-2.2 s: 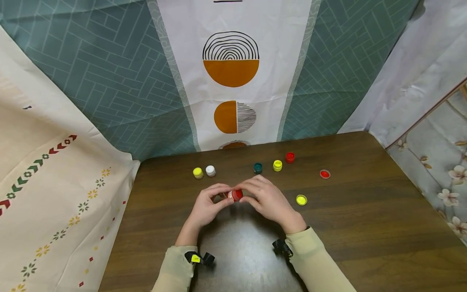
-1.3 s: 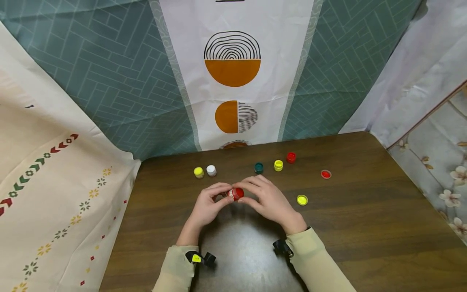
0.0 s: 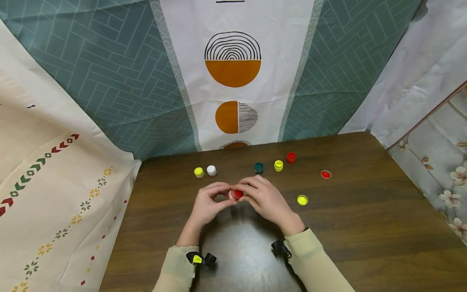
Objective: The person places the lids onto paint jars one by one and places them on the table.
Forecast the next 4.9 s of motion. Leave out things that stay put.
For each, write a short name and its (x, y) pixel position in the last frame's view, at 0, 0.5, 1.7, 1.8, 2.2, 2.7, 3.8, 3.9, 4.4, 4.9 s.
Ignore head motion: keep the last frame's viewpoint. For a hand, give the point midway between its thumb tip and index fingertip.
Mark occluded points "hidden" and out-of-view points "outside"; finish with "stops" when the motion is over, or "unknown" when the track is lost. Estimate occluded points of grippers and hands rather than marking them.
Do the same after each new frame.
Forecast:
red paint jar with white label: (233, 195) (230, 193) (226, 168) stops
red jar lid: (237, 194) (231, 189) (226, 165) stops
left hand: (232, 196) (230, 191) (225, 167) (224, 167) (223, 169) (222, 169) (257, 168) stops
right hand: (235, 195) (245, 190) (267, 189) (267, 189) (268, 190) (268, 190) (281, 183) unknown

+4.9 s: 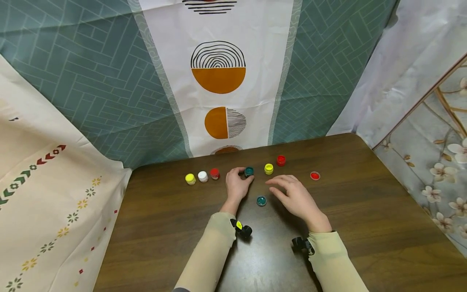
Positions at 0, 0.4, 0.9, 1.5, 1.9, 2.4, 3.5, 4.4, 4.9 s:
dark green paint jar: (249, 172) (248, 173) (233, 175) (221, 186) (221, 187) (222, 187) (226, 189) (230, 190) (231, 191)
dark green jar lid: (261, 201) (261, 201) (261, 201) (261, 201) (260, 201) (260, 202) (260, 189) (246, 183) (239, 187)
left hand: (248, 173) (247, 173) (233, 177) (220, 188) (220, 188) (220, 188) (225, 191) (229, 192) (231, 193)
right hand: (266, 187) (265, 188) (262, 192) (255, 200) (255, 202) (255, 202) (252, 189) (240, 184) (236, 187)

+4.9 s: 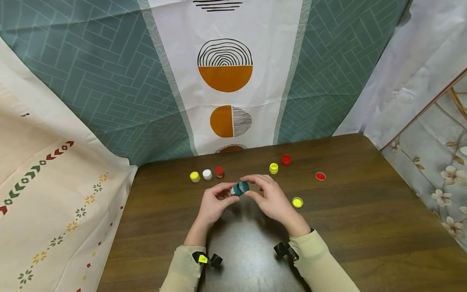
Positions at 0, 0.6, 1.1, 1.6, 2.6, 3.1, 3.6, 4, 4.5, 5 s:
dark green jar lid: (244, 187) (242, 191) (243, 192) (244, 197) (244, 192) stops
left hand: (236, 192) (237, 194) (239, 197) (242, 200) (239, 195) stops
right hand: (241, 186) (239, 191) (242, 195) (247, 196) (243, 194) (244, 195) (244, 189) (242, 192) (242, 195) (243, 187)

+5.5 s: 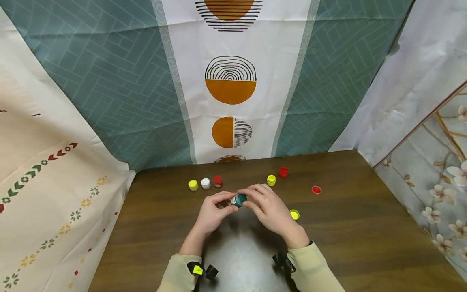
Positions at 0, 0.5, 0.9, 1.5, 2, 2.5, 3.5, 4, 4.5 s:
dark green paint jar: (237, 200) (239, 202) (237, 201) (237, 201) (237, 200) (236, 201) (230, 179) stops
dark green jar lid: (241, 200) (242, 201) (242, 199) (241, 198) (242, 198) (238, 199) (231, 178) stops
left hand: (237, 202) (238, 204) (237, 203) (238, 203) (237, 203) (235, 203) (232, 179) stops
right hand: (239, 200) (242, 198) (237, 203) (238, 202) (237, 202) (251, 187) (263, 186) (260, 199) (257, 205)

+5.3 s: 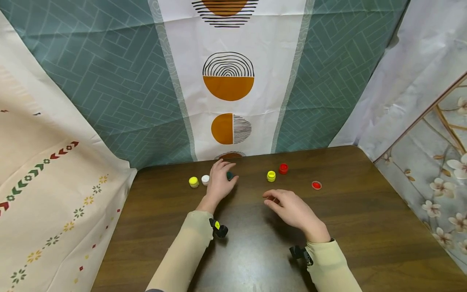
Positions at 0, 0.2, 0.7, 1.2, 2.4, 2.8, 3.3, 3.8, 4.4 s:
yellow paint jar: (271, 176) (271, 176) (271, 176) (271, 175) (235, 187) stops
yellow jar lid: (294, 209) (294, 209) (294, 209) (294, 209) (294, 209) (294, 210) (294, 209) (292, 200) (290, 195)
left hand: (234, 171) (247, 169) (268, 177) (269, 177) (233, 189) stops
right hand: (262, 201) (279, 196) (298, 196) (295, 196) (287, 212) (289, 212) (290, 212) (286, 201) (285, 194)

